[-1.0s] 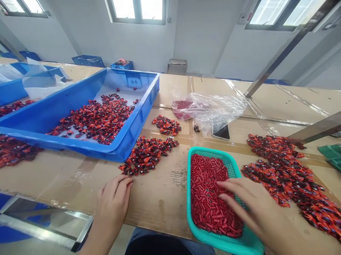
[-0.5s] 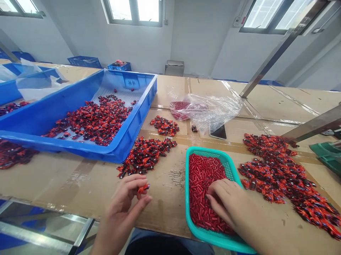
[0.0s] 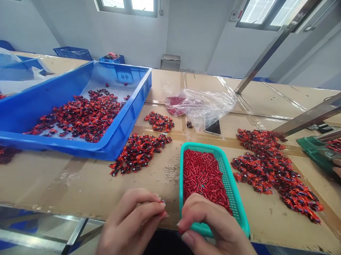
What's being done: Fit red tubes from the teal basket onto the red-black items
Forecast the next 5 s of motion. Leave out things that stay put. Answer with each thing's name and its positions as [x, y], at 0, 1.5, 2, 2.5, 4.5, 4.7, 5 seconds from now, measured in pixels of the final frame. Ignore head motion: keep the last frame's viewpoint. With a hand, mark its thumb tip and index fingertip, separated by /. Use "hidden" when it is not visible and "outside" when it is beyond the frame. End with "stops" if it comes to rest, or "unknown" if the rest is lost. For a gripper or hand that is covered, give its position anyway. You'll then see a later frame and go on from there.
right hand: [181, 231]/[181, 233] outside unknown

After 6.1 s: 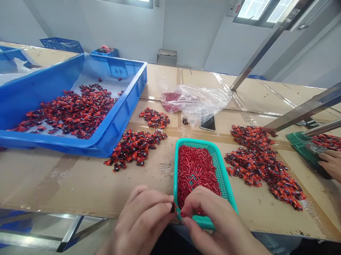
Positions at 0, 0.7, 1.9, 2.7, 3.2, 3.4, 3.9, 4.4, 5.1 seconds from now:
small red-black item: [174, 208] hidden [200, 220] [191, 231] hidden hidden hidden hidden hidden
small red-black item: hidden hidden hidden hidden hidden [117, 170] [129, 187] [137, 201] [154, 201]
left hand: [166, 210]/[172, 207] [167, 232]/[173, 249] [185, 230]/[186, 226] unknown
right hand: [191, 211]/[188, 219] [185, 227]/[193, 237] [206, 231]/[191, 221] [190, 247]/[178, 216] unknown

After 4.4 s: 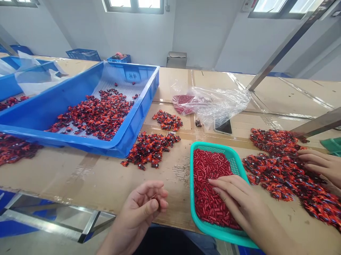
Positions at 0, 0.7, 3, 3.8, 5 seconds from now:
small red-black item: [157, 203] [173, 204] hidden hidden hidden
small red-black item: hidden hidden hidden [188, 221] [209, 246]
left hand: [157, 202]/[161, 187] [177, 210]/[171, 200] [129, 180]/[132, 175] [183, 221]/[184, 234] unknown
right hand: [219, 188]/[209, 183] [206, 215]/[197, 213] [214, 189]/[207, 181] [211, 239]/[210, 235] outside/[190, 239]

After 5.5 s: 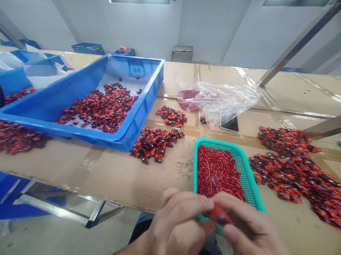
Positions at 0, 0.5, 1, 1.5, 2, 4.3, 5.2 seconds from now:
small red-black item: hidden hidden [158, 174] [174, 194] [187, 205] hidden hidden
left hand: [203, 218]/[202, 231] [147, 160]/[144, 161] [156, 178]/[157, 174] [170, 194]/[159, 203] [178, 202]/[179, 222] [152, 163]/[154, 161] [171, 188]/[176, 185]
right hand: [218, 223]/[208, 202] [269, 177]/[266, 162] [214, 185]/[213, 194] [209, 184]/[206, 188] [214, 183]/[208, 180] unknown

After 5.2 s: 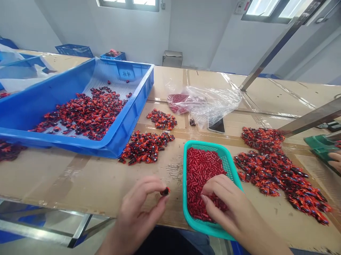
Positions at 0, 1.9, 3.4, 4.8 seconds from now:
pile of red-black items: [274, 169] [274, 169] [274, 169] [260, 151]
left hand: [161, 194]/[165, 190] [144, 165]/[148, 160] [191, 211]/[181, 207] unknown

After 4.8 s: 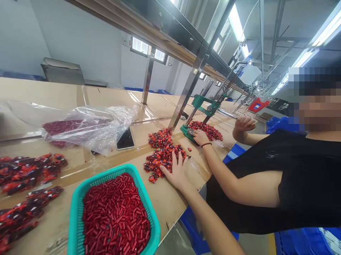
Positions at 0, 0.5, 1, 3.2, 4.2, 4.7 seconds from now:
right hand: [160, 166]/[173, 151] [142, 180]/[137, 169] [145, 177]/[136, 172] unknown

